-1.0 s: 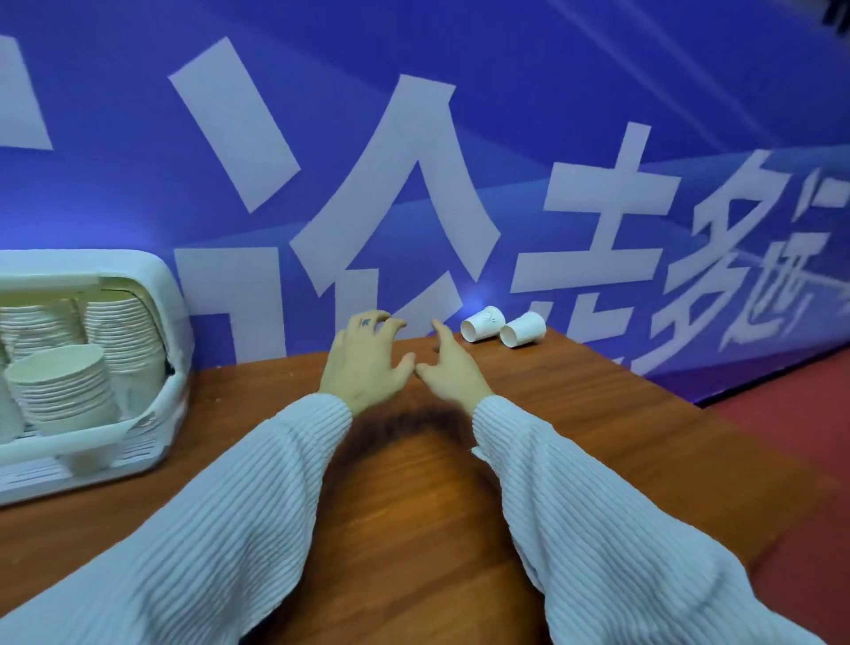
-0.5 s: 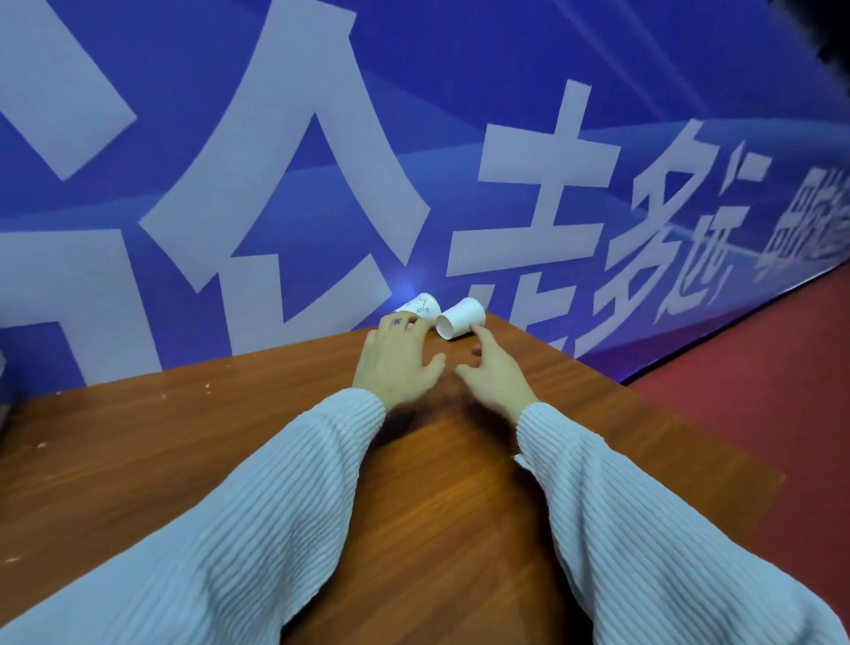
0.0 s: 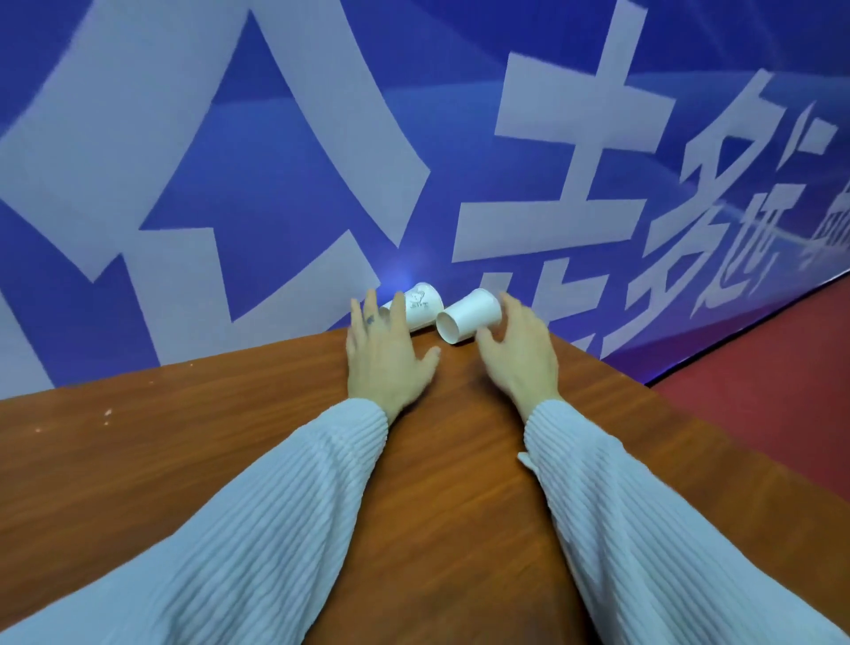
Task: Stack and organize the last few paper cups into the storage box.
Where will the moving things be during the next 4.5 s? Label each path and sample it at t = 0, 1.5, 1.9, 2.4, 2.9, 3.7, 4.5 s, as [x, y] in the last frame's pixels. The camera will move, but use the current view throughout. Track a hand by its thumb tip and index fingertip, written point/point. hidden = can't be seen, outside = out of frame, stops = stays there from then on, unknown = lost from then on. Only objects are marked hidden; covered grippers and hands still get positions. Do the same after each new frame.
white paper cup with printed logo: [417, 306] [400, 302] [400, 321] [317, 354] outside hidden hidden
white paper cup with printed logo: [469, 315] [462, 328] [449, 339] [378, 363] outside hidden hidden
left hand: [433, 347]/[397, 295] [410, 325]/[390, 307] [395, 350]/[377, 302] [333, 386]/[277, 340] outside unknown
right hand: [485, 327]/[505, 290] [486, 325]/[478, 320] [469, 342]/[465, 345] [415, 361]/[396, 351] [47, 354]/outside unknown

